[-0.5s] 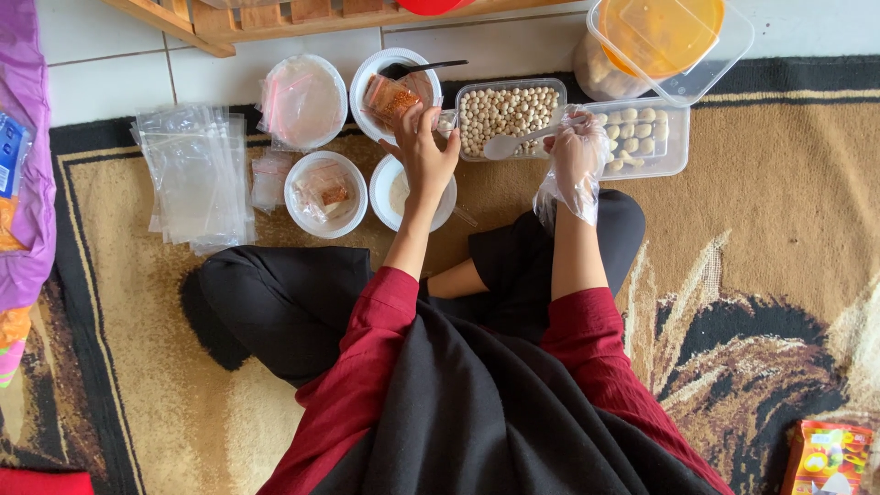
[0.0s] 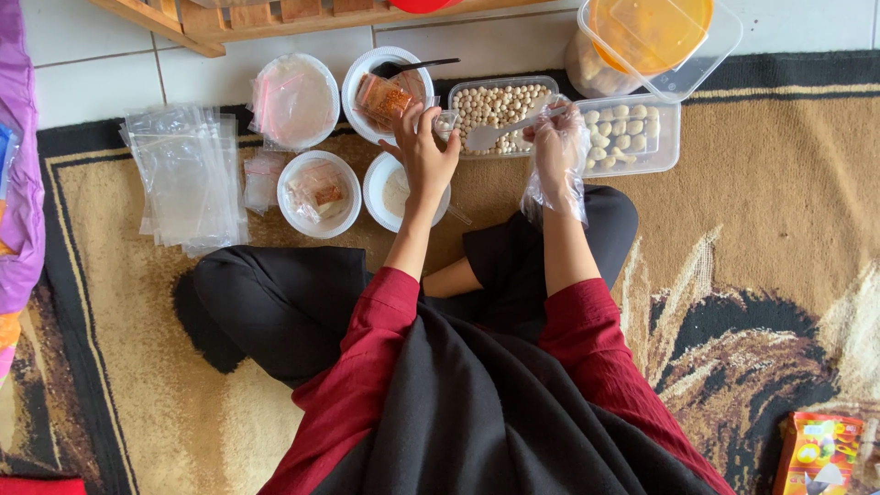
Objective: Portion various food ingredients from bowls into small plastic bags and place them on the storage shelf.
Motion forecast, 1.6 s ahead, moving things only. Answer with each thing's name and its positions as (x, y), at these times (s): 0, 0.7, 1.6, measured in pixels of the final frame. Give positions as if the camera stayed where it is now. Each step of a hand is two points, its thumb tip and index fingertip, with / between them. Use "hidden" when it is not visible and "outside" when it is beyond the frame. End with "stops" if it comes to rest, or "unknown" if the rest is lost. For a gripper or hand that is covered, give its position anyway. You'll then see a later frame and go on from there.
translucent plastic spoon: (502, 131) (523, 118) (508, 123)
right hand: (546, 116)/(546, 108) (562, 115)/(565, 110) (548, 118)/(547, 108)

